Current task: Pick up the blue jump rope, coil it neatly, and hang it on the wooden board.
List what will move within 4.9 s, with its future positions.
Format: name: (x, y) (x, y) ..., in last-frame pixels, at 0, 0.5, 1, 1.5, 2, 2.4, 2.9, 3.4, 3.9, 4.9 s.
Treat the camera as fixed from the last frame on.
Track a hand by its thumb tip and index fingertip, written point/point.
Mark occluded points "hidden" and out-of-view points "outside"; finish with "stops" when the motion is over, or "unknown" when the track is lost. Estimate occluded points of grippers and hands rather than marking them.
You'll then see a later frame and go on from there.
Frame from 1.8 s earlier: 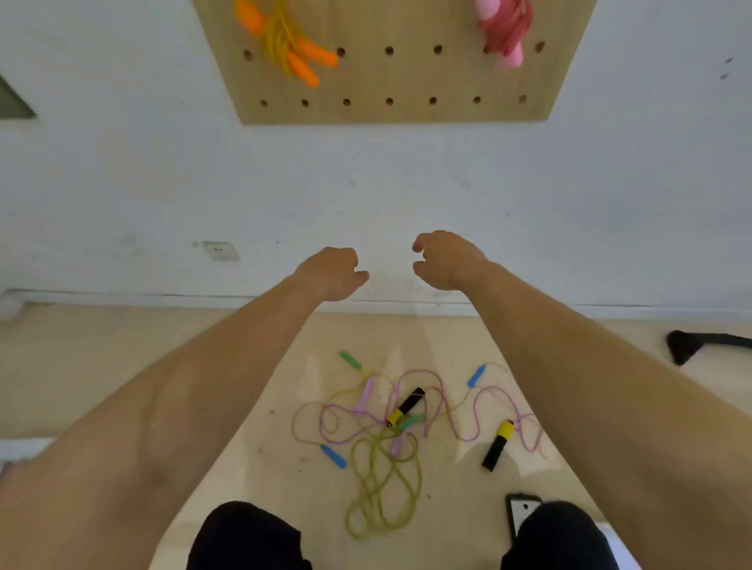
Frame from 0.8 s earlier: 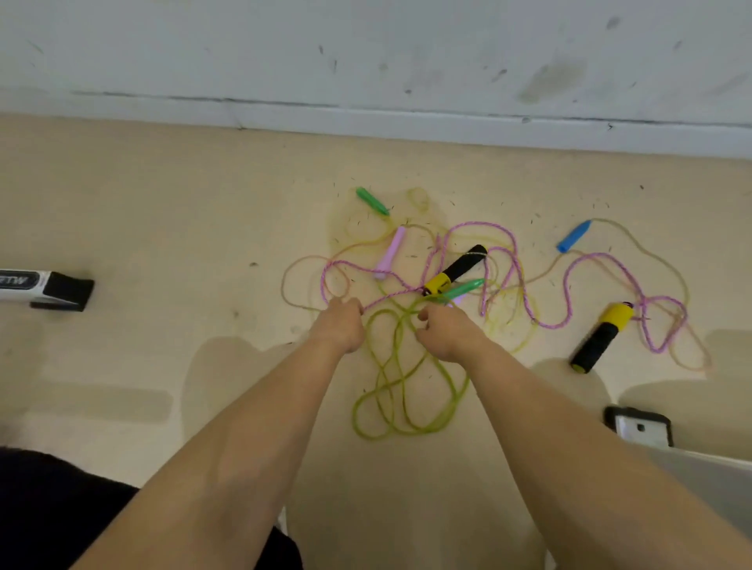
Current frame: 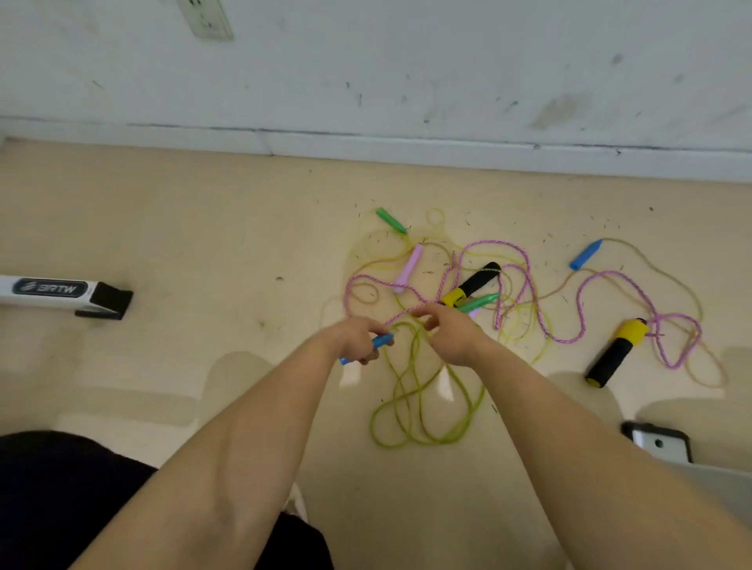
jump rope with blue handles: (374, 344) (234, 348) (314, 404) (378, 330) (290, 249) (387, 364) (401, 361) (299, 253) (425, 381) (359, 280)
left hand: (369, 352)/(389, 343) (364, 216)/(324, 261) (378, 233)/(394, 262) (421, 221)/(429, 247) (293, 147)/(329, 159) (418, 232)/(430, 256) (425, 216)/(436, 239) (294, 143)/(311, 152) (450, 257)/(471, 269) (388, 143)/(398, 136)
right hand: (434, 336)/(412, 315) (446, 351)/(447, 371) (484, 225)/(455, 240) (576, 144)/(519, 153) (494, 285)/(493, 299) (439, 204)/(412, 217) (570, 184)/(543, 183) (505, 334)/(506, 350) (492, 165)/(447, 181) (470, 348)/(446, 344)

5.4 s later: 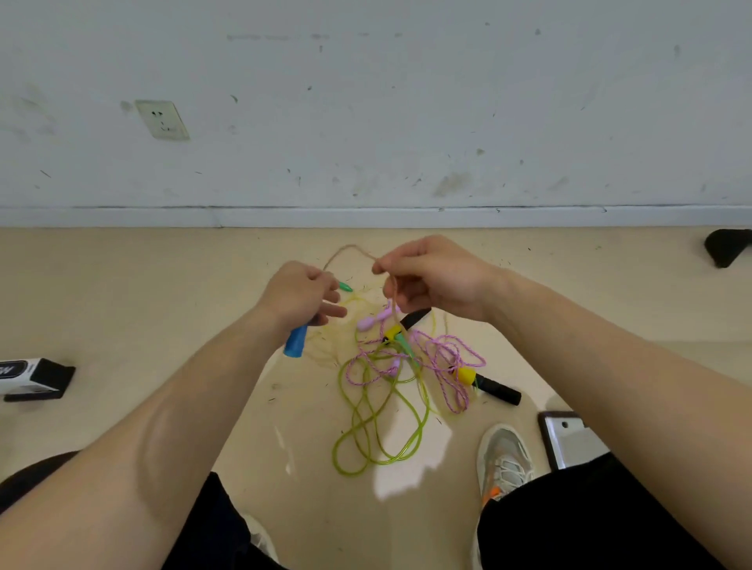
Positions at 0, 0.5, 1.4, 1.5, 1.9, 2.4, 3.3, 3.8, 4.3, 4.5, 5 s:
jump rope with blue handles: (303, 327) (370, 336) (318, 328) (329, 345) (362, 354) (363, 352) (353, 326) (356, 309) (351, 342) (351, 344) (341, 354)
left hand: (327, 279)/(337, 290) (384, 286)/(398, 305) (321, 278)/(342, 286) (337, 292)/(356, 306) (379, 310)/(395, 324) (383, 302)/(396, 318) (327, 258)/(349, 263) (336, 274)/(354, 289) (378, 293)/(395, 309) (381, 298)/(394, 318) (377, 331)/(399, 339)
right hand: (381, 265)/(375, 278) (452, 196)/(441, 200) (395, 272)/(388, 285) (391, 249)/(381, 263) (403, 215)/(391, 226) (460, 238)/(450, 246) (364, 314)/(366, 327) (402, 268)/(395, 280) (377, 306)/(376, 322) (375, 312)/(380, 321) (392, 296)/(405, 318)

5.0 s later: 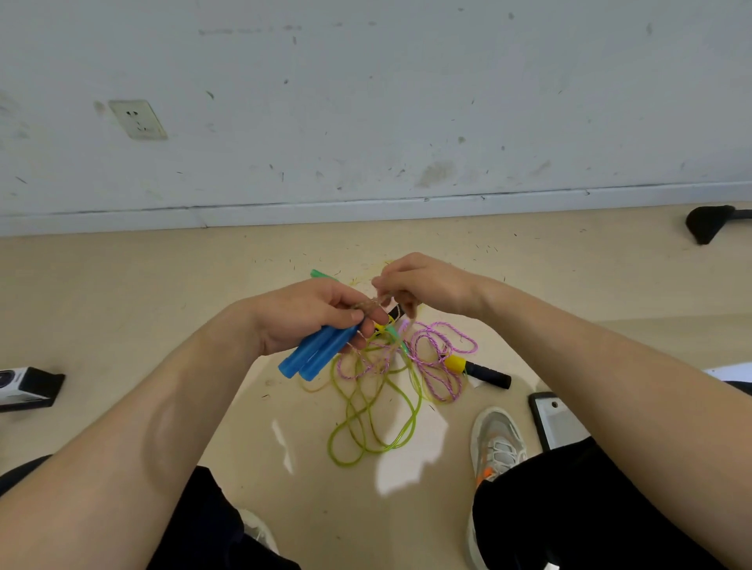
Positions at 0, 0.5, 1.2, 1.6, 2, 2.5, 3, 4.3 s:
jump rope with blue handles: (325, 344) (329, 345) (363, 356) (367, 331) (343, 314) (351, 318) (345, 296) (359, 306)
left hand: (360, 319)/(382, 326) (359, 327)/(379, 331) (380, 311)/(401, 323) (367, 293)/(369, 302) (342, 274)/(362, 276) (335, 285)/(345, 262) (332, 284)/(330, 263) (346, 281)/(356, 259)
right hand: (374, 284)/(388, 305) (390, 291)/(399, 302) (373, 297)/(389, 289) (386, 264)/(404, 281) (360, 289)/(358, 303) (359, 300)/(342, 303) (350, 317)/(331, 322) (374, 273)/(375, 296)

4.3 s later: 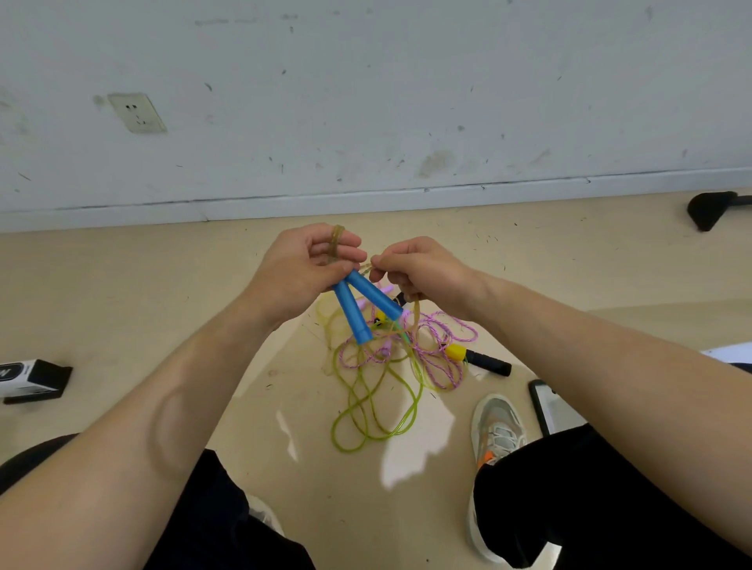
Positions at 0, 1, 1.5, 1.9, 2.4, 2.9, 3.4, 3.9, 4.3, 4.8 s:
jump rope with blue handles: (358, 291) (350, 260) (346, 256) (363, 287) (353, 285) (354, 265) (351, 258) (368, 302) (358, 316) (352, 269)
left hand: (345, 267)/(354, 246) (331, 258)/(326, 242) (328, 249)/(314, 246) (345, 269)/(347, 252) (340, 265)/(342, 245) (341, 258)/(328, 245) (337, 251)/(317, 240) (356, 286)/(353, 265) (350, 304)/(354, 277) (337, 258)/(321, 244)
right hand: (372, 259)/(374, 281) (359, 296)/(338, 269) (351, 296)/(340, 283) (377, 288)/(406, 302) (371, 269)/(359, 283) (360, 284)/(365, 308) (357, 304)/(348, 327) (396, 296)/(405, 311) (383, 289)/(384, 308) (361, 292)/(343, 281)

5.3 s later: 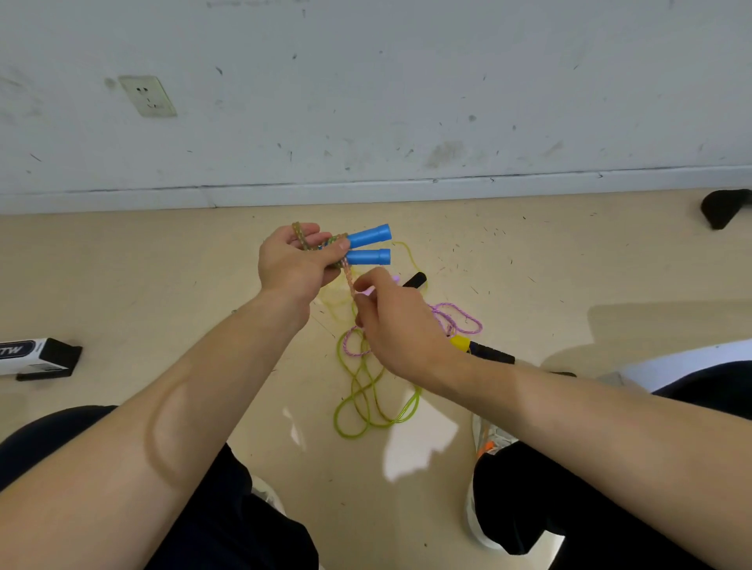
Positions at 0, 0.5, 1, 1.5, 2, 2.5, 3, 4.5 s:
jump rope with blue handles: (355, 249) (358, 251) (372, 297) (358, 311) (360, 261) (360, 257) (341, 242) (347, 266)
left hand: (346, 243)/(321, 231) (350, 241)/(334, 227) (361, 289)/(366, 259) (352, 304)/(360, 273) (350, 250)/(331, 231) (369, 254)/(333, 239) (340, 230)/(312, 221) (350, 258)/(334, 226)
right hand: (360, 292)/(354, 290) (381, 291)/(391, 296) (396, 293)/(405, 304) (390, 293)/(389, 304) (370, 280)/(360, 301) (379, 286)/(377, 293) (379, 279)/(374, 301) (368, 282)/(356, 289)

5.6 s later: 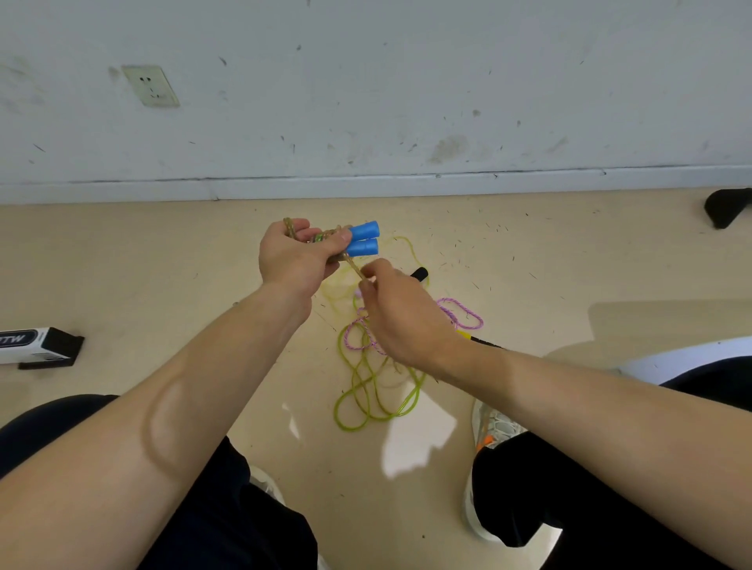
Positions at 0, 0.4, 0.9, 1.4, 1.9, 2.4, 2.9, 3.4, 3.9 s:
jump rope with blue handles: (345, 242) (364, 252) (360, 277) (361, 261) (361, 257) (339, 243) (363, 270) (350, 251) (356, 251)
left hand: (347, 230)/(312, 225) (363, 240)/(349, 226) (367, 279)/(351, 238) (352, 253)/(333, 242) (362, 245)/(328, 246) (339, 231)/(338, 235) (368, 262)/(346, 242) (352, 239)/(318, 225) (362, 245)/(320, 234)
right hand: (367, 281)/(362, 280) (382, 268)/(415, 288) (390, 261)/(376, 277) (379, 260)/(354, 254) (360, 307)/(356, 256) (372, 281)/(360, 285) (393, 247)/(409, 274) (395, 247)/(383, 265) (402, 248)/(387, 259)

